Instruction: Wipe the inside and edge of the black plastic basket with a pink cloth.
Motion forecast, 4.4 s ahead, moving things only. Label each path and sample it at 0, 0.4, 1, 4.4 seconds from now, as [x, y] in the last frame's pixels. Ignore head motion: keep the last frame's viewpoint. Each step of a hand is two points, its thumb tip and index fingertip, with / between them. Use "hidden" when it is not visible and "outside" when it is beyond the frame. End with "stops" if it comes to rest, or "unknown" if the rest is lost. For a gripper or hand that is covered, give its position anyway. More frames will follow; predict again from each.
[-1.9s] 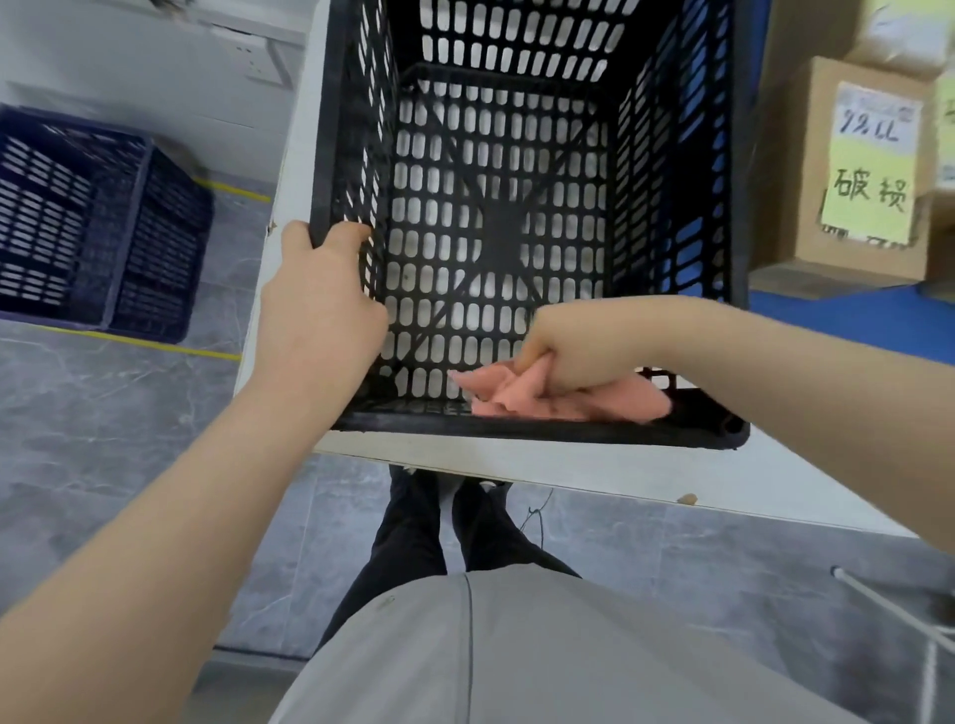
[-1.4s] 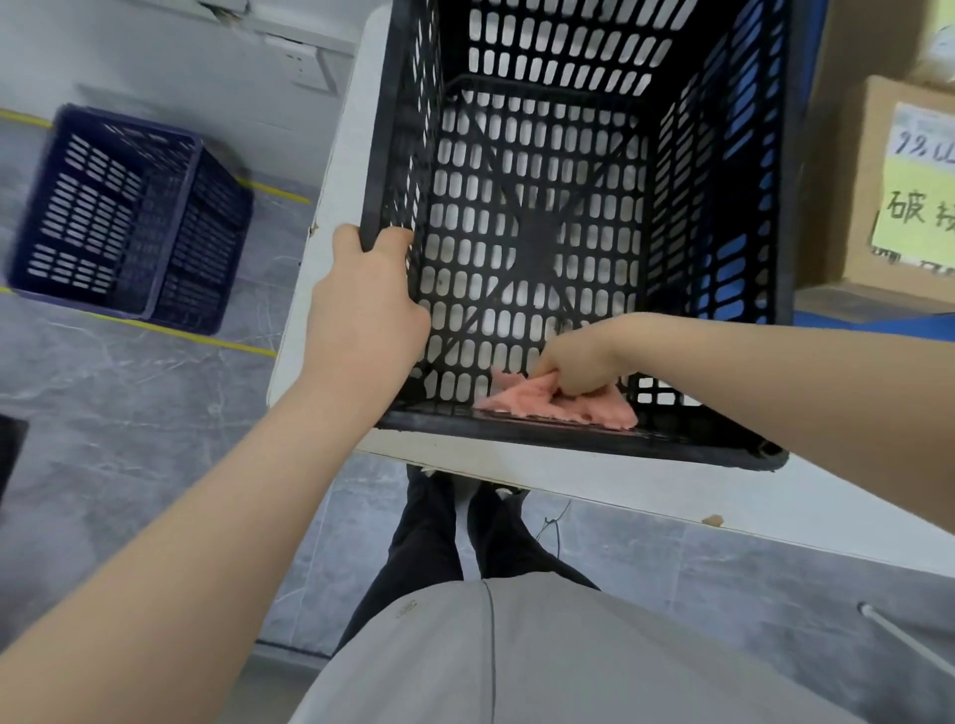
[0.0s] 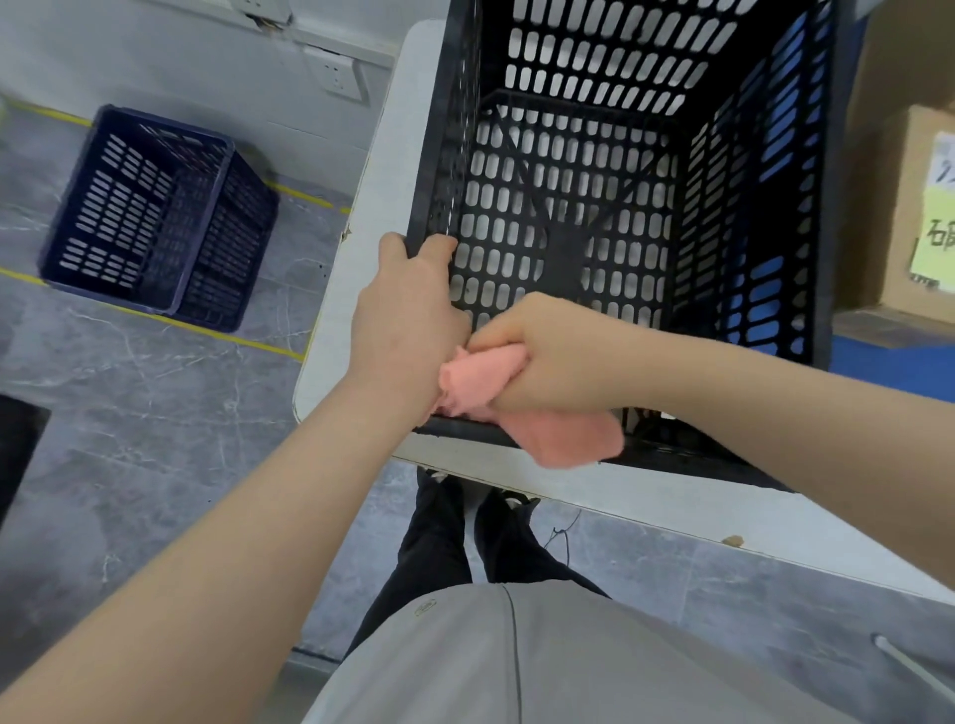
pink cloth: [522, 406] [491, 403] [494, 397] [466, 201]
left hand: [420, 297]/[444, 234] [425, 300]/[447, 231] [433, 288]/[457, 219] [424, 195]/[456, 151]
right hand: [462, 394]/[482, 407] [450, 391]/[457, 394] [466, 392]/[467, 396] [451, 237]/[447, 212]

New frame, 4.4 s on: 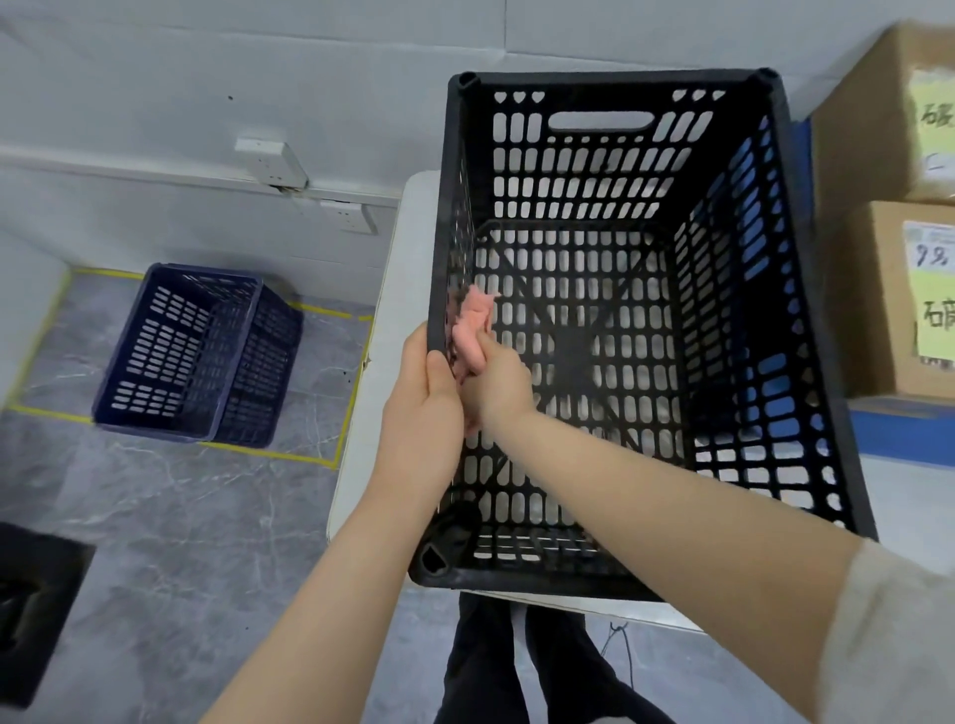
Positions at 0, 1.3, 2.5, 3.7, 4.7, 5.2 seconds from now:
pink cloth: [473, 331] [486, 268] hidden hidden hidden [481, 335]
left hand: [434, 354]/[458, 310] [433, 328]/[428, 270] [439, 326]/[436, 264] [430, 329]/[432, 276] [433, 331]/[447, 280] [435, 332]/[447, 281]
right hand: [463, 366]/[456, 342] [488, 262]/[457, 252] unknown

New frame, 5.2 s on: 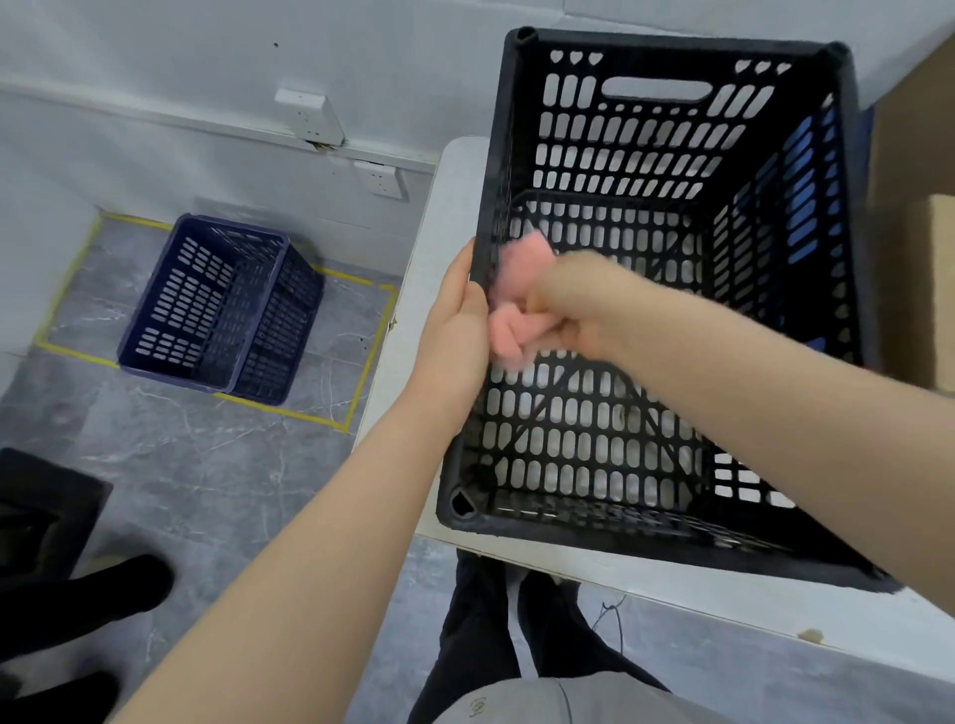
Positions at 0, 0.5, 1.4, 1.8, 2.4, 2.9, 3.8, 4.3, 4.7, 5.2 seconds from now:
pink cloth: [518, 299] [505, 289] [521, 186] [512, 286] [520, 246] [526, 214] [576, 194] [535, 305] [551, 407] [604, 204]
left hand: [474, 289]/[489, 240] [475, 292]/[486, 233] [477, 282]/[479, 225] [480, 280]/[472, 215] [481, 280]/[478, 218] [480, 279]/[477, 217] [496, 277]/[464, 215] [493, 281]/[468, 225] [493, 282]/[472, 229] [493, 282]/[480, 224]
right hand: [522, 297]/[506, 291] [485, 306]/[485, 299] [492, 224]/[506, 161] [508, 291]/[508, 277] unknown

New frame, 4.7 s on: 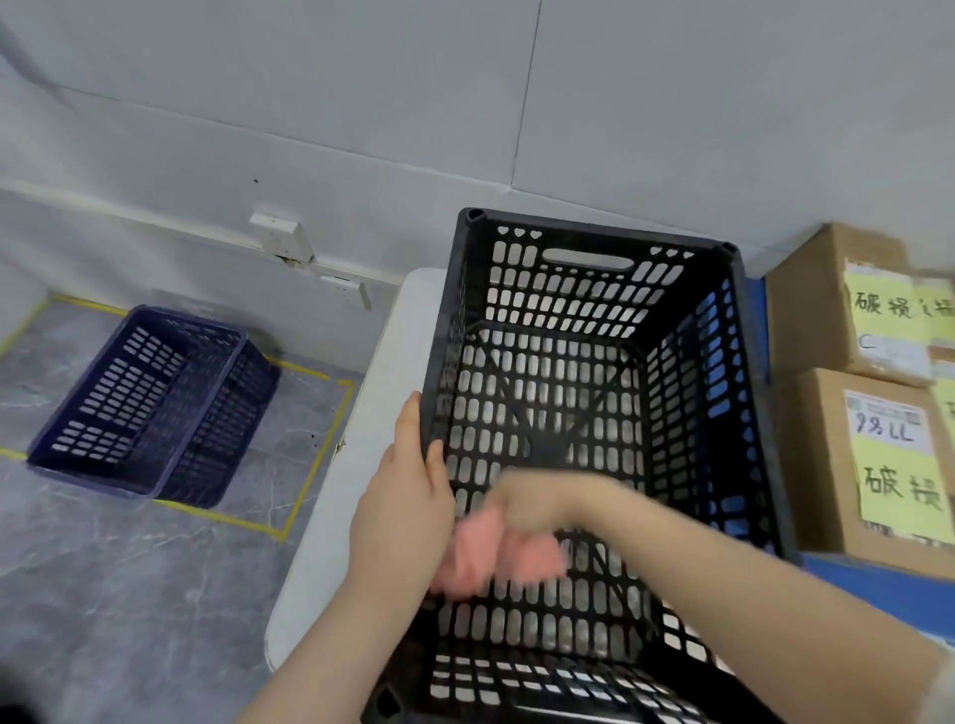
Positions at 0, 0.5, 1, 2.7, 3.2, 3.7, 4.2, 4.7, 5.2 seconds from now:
pink cloth: [495, 554] [549, 340] [534, 593] hidden [633, 395] [586, 562] [485, 344] [468, 437] [515, 436]
right hand: [503, 529]/[482, 530] [547, 385]/[523, 330] [576, 638]/[535, 620] unknown

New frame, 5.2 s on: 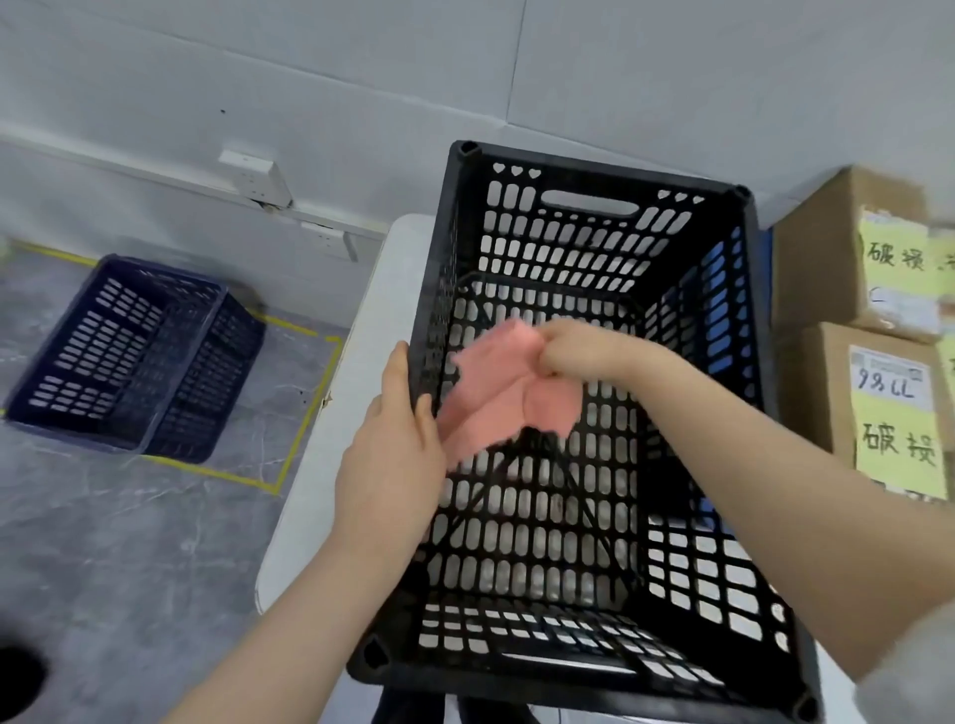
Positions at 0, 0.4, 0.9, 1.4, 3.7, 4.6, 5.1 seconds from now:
pink cloth: [507, 391] [511, 290] [480, 557] [560, 304] [605, 588] [450, 576] [588, 498]
left hand: [424, 395]/[403, 336] [422, 393]/[407, 333] [422, 395]/[404, 338] [422, 394]/[403, 333] [420, 396]/[397, 335] [418, 391]/[398, 334] [420, 339]/[391, 284]
right hand: [541, 369]/[516, 368] [521, 333]/[495, 289] [507, 598]/[483, 593] [580, 305]/[555, 269] [577, 623]/[580, 606] [471, 596]/[441, 593] [617, 535]/[582, 479]

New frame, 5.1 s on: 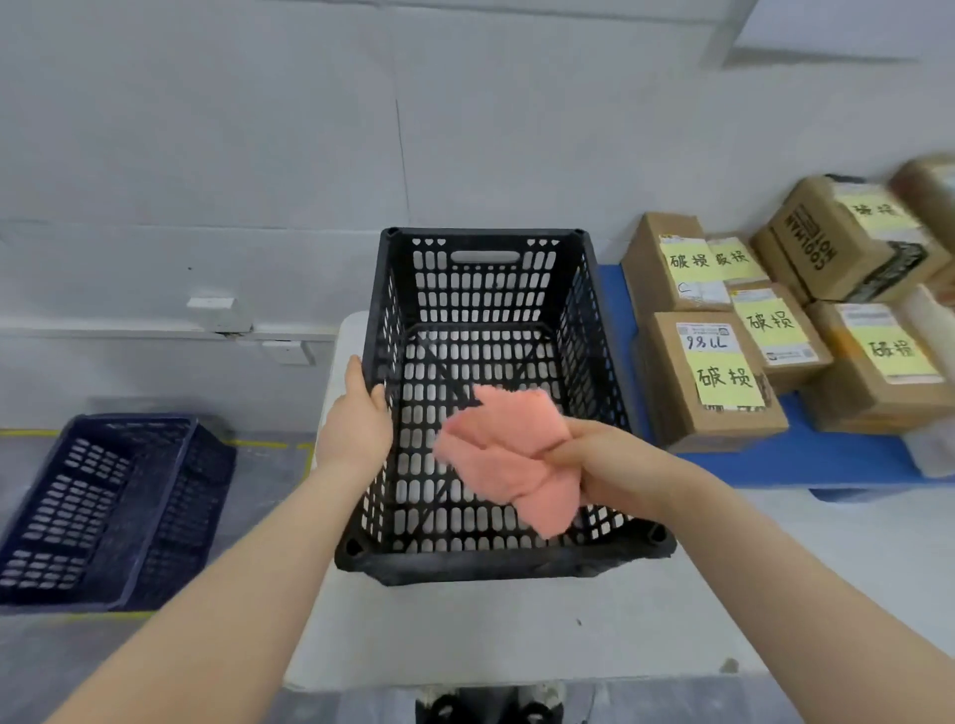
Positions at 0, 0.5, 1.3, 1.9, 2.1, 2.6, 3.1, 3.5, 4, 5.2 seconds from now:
pink cloth: [510, 454] [758, 420] [833, 592] [803, 650] [787, 651] [734, 586] [716, 576] [733, 585] [723, 585] [719, 581]
left hand: [375, 385]/[347, 354] [720, 388]/[683, 396] [792, 585]/[796, 582] [797, 648]/[820, 665] [759, 623]/[784, 619] [631, 675]/[640, 628] [682, 624]/[674, 584] [651, 625]/[663, 611] [649, 601]/[641, 585] [638, 611]/[628, 560]
right hand: [534, 472]/[504, 443] [807, 433]/[753, 383] [904, 572]/[906, 569] [780, 655]/[745, 555] [802, 644]/[790, 620] [812, 655]/[783, 611] [825, 566]/[820, 546] [819, 586]/[809, 582] [830, 588]/[816, 572] [794, 538]/[789, 511]

